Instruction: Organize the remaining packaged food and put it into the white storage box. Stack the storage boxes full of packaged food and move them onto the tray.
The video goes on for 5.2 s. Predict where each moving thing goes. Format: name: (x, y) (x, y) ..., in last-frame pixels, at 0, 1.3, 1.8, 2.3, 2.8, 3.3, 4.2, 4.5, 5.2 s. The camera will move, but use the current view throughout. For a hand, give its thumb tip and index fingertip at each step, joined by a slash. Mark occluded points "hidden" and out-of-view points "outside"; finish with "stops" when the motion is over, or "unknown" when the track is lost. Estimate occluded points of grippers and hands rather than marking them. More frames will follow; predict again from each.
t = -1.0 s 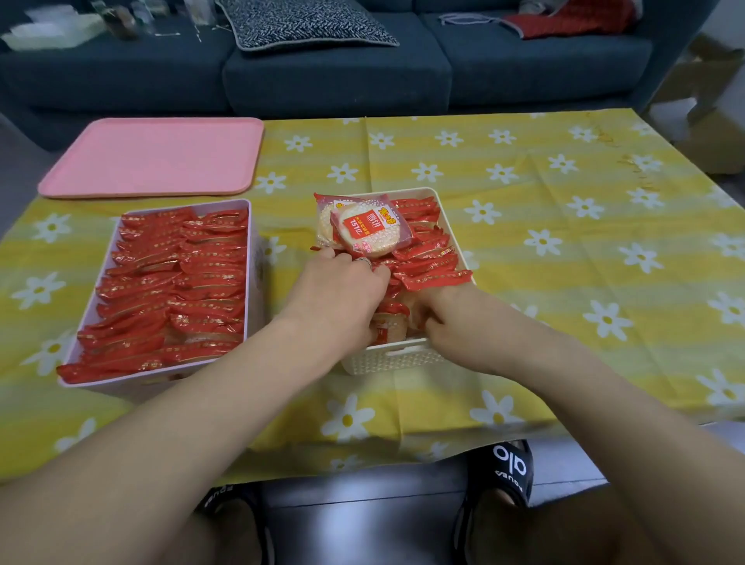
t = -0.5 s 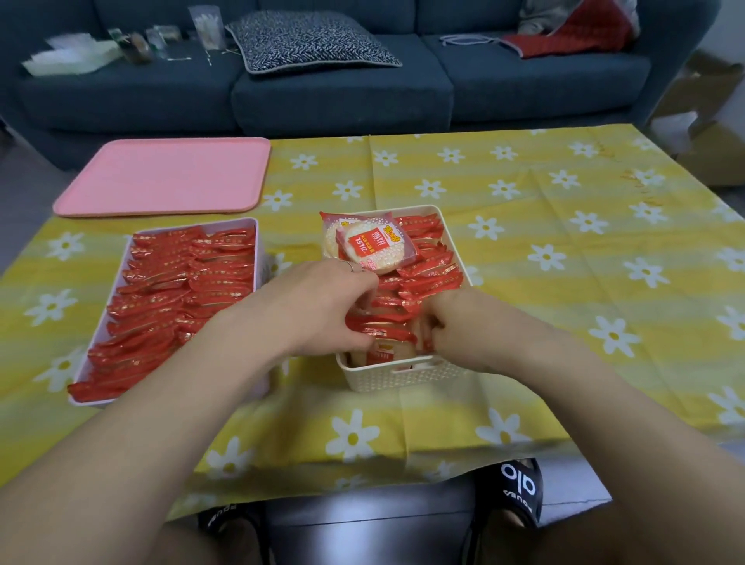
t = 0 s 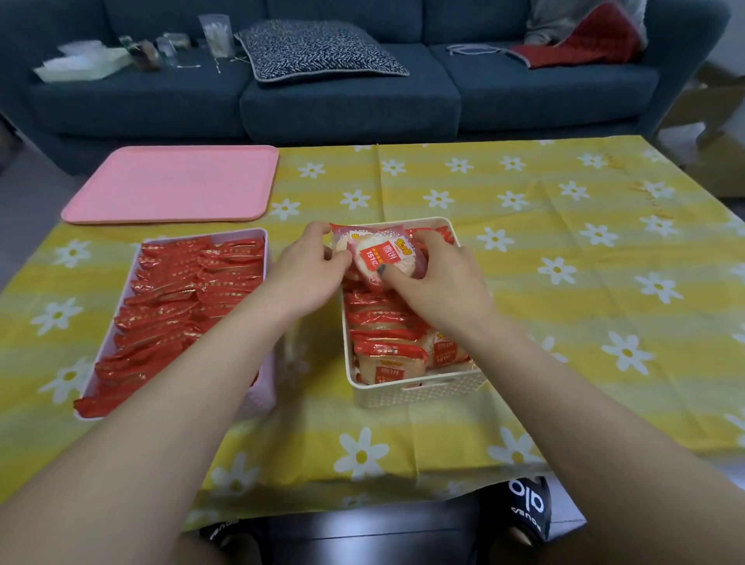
red-wrapped rice cracker packets: (380, 253) (425, 270) (474, 311) (465, 334) (455, 346) (443, 349) hidden hidden hidden
left hand: (349, 247)/(332, 222) (406, 265)/(394, 237) (452, 341)/(442, 275) (413, 370)/(395, 344) (407, 364)/(400, 306) (412, 359)/(398, 272) (381, 277)/(366, 239) (385, 261)/(367, 225) (374, 271)/(365, 281)
right hand: (382, 268)/(406, 244) (476, 340)/(461, 313) (486, 315)/(476, 286) (485, 340)/(471, 312) (475, 350)/(451, 326) (456, 349)/(451, 357) (384, 269)/(398, 238) (395, 254)/(410, 224) (442, 249)/(450, 267)

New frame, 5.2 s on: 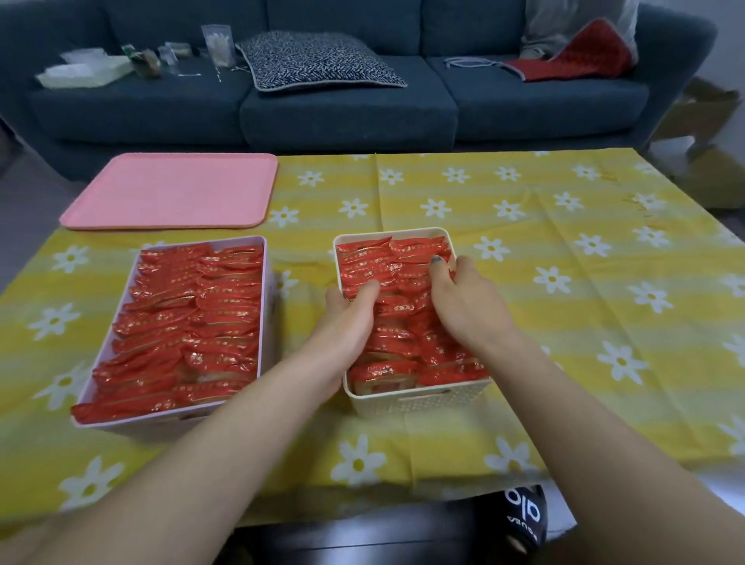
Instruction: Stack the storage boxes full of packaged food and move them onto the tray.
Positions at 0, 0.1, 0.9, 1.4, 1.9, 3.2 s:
white woven storage box: (407, 320) (405, 319) (183, 131) (195, 161) stops
lavender storage box of red packets: (184, 332) (184, 332) (184, 332) (184, 332) (184, 332) (6, 138)
left hand: (371, 278)/(362, 289) (376, 273)/(367, 285) (157, 60)/(165, 93) (165, 119)/(175, 139) (128, 129)/(140, 157) outside
right hand: (438, 257)/(446, 275) (437, 252)/(442, 270) (223, 79)/(236, 102) (226, 130)/(229, 142) (240, 136)/(249, 152) (30, 70)/(75, 116)

